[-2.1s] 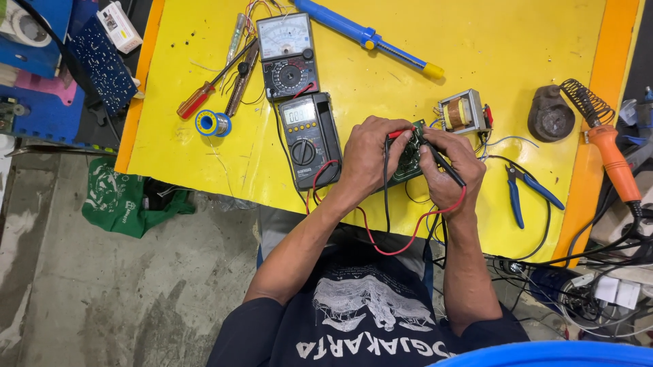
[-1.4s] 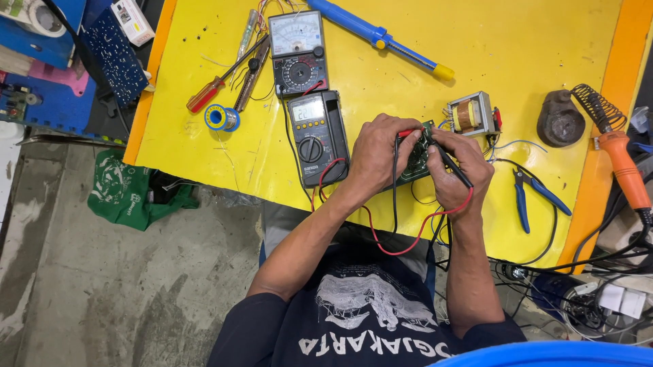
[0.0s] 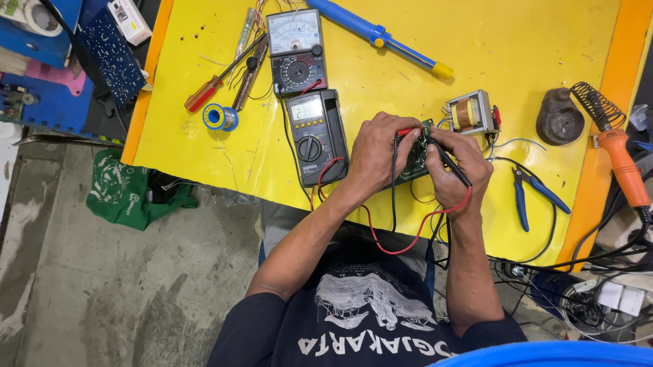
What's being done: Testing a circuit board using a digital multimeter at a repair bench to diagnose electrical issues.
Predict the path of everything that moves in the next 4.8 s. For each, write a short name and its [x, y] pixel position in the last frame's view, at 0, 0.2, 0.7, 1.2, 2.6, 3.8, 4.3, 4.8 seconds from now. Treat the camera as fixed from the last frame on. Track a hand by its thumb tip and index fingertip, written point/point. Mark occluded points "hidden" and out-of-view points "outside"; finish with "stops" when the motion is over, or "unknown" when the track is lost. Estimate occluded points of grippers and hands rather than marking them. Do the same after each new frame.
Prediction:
red multimeter probe: [404, 133] [404, 132] [399, 136] [403, 146] stops
black multimeter probe: [451, 164] [452, 164] [470, 174] stops
left hand: [418, 131]/[423, 125] [418, 131]/[424, 124] [415, 136]/[421, 127] [416, 148]/[421, 138] stops
right hand: [430, 143]/[433, 135] [430, 143]/[433, 134] [448, 150]/[452, 140] [440, 155]/[442, 145] stops

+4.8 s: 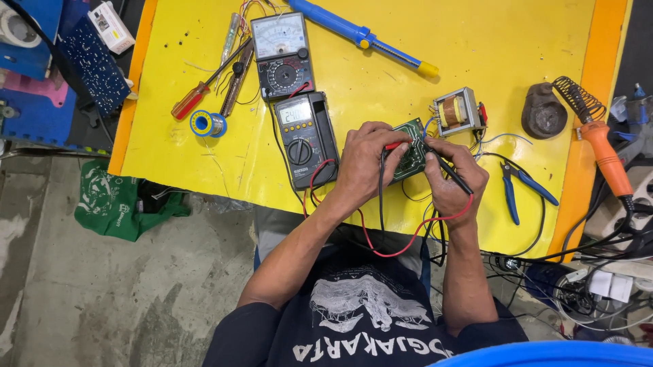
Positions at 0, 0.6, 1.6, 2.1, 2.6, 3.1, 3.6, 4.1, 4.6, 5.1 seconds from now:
red multimeter probe: [392, 147] [391, 147] [332, 188] [329, 190] [327, 191] [335, 193] [336, 194] [343, 198] [342, 199] [344, 206]
black multimeter probe: [453, 173] [452, 174] [396, 215] [393, 211] [403, 212] [397, 212] [399, 210] [393, 209] [405, 199] [406, 210]
left hand: [404, 146]/[411, 139] [404, 147]/[410, 140] [347, 182]/[349, 170] [345, 183]/[346, 170] [343, 186]/[343, 172] [351, 190]/[350, 176] [350, 189]/[350, 175] [355, 193]/[354, 177] [355, 195]/[354, 178] [358, 200]/[359, 184]
right hand: [430, 153]/[431, 145] [429, 152]/[430, 144] [378, 199]/[386, 177] [373, 197]/[383, 173] [384, 194]/[396, 173] [378, 195]/[386, 174] [379, 194]/[389, 172] [372, 195]/[382, 173] [386, 182]/[397, 164] [387, 193]/[399, 174]

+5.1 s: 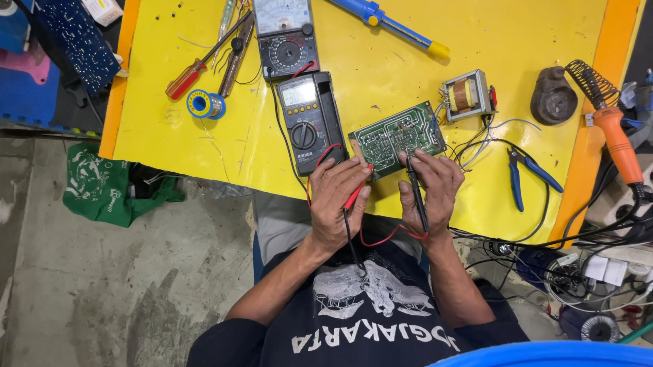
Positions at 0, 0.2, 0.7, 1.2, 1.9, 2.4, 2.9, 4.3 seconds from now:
red multimeter probe: [355, 194] [355, 193] [356, 195] [355, 195] [355, 196] [354, 197] [361, 206] [363, 199]
black multimeter probe: [418, 198] [430, 199] [448, 194] [447, 195] [444, 195] [444, 195] [469, 185] [466, 169]
left hand: [370, 187]/[372, 170] [371, 188]/[371, 171] [371, 190]/[372, 173] [370, 189]/[371, 173] [370, 190]/[371, 174] [369, 191]/[371, 174] [375, 201]/[375, 183] [376, 192]/[380, 177]
right hand: [399, 180]/[412, 160] [415, 179]/[431, 160] [435, 176]/[448, 159] [433, 177]/[446, 161] [429, 177]/[442, 161] [429, 178]/[442, 162] [452, 164]/[463, 151] [442, 144]/[446, 136]

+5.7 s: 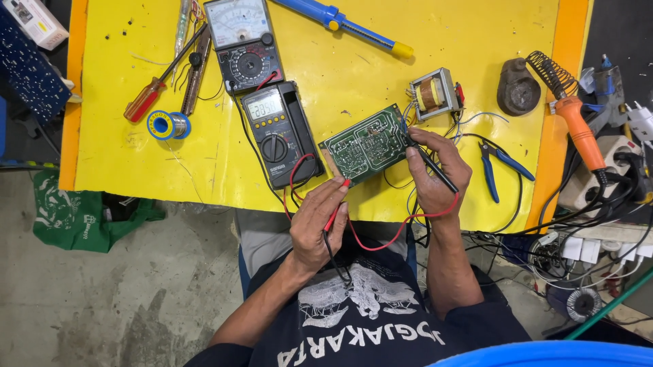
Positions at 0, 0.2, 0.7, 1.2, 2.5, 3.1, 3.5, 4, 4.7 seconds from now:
red multimeter probe: [334, 212] [333, 217] [346, 224] [360, 226] [330, 203] [330, 203] [328, 202] [320, 201] [313, 202]
black multimeter probe: [436, 169] [441, 179] [406, 226] [410, 218] [438, 157] [444, 160] [443, 163] [436, 164] [434, 167]
left hand: [346, 204]/[348, 188] [347, 207]/[349, 191] [360, 216]/[361, 198] [373, 221]/[377, 204] [342, 199]/[342, 179] [341, 200]/[340, 181] [339, 199]/[339, 180] [331, 199]/[330, 180] [325, 198]/[325, 180]
right hand: [409, 147]/[414, 137] [417, 154]/[420, 145] [378, 209]/[379, 199] [384, 200]/[388, 188] [416, 132]/[419, 121] [422, 136]/[424, 127] [417, 140]/[420, 131] [408, 143]/[410, 134] [404, 147]/[405, 140]

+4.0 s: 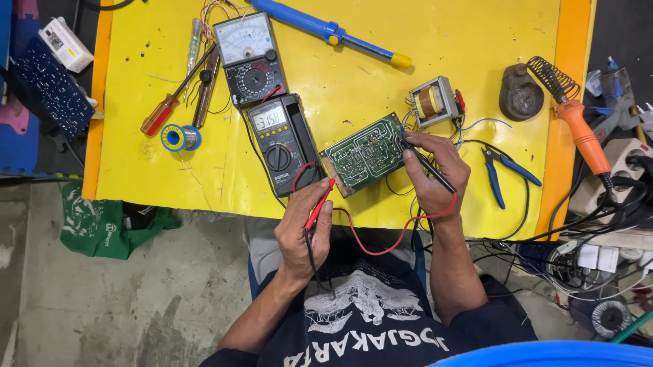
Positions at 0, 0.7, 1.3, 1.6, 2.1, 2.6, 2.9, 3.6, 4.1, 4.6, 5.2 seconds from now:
red multimeter probe: [318, 207] [313, 207] [314, 204] [317, 200] [317, 183] [331, 175] [344, 173] [327, 169] [337, 166] stops
left hand: [330, 204]/[329, 186] [324, 204]/[323, 186] [325, 202]/[323, 184] [328, 196]/[325, 179] [329, 180]/[326, 164] [342, 170]/[340, 154] [356, 166]/[354, 150] [338, 166]/[337, 149] [347, 165]/[347, 149] [350, 165]/[349, 148] [352, 165]/[351, 148]

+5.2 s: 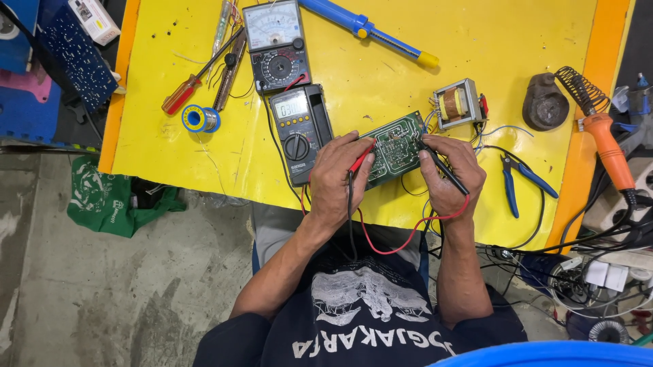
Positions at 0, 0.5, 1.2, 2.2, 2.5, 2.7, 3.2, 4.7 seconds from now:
red multimeter probe: [361, 159] [349, 162] [335, 161] [335, 169] stops
left hand: [372, 158]/[373, 141] [361, 161]/[361, 144] [346, 161]/[348, 144] [345, 167]/[347, 154] stops

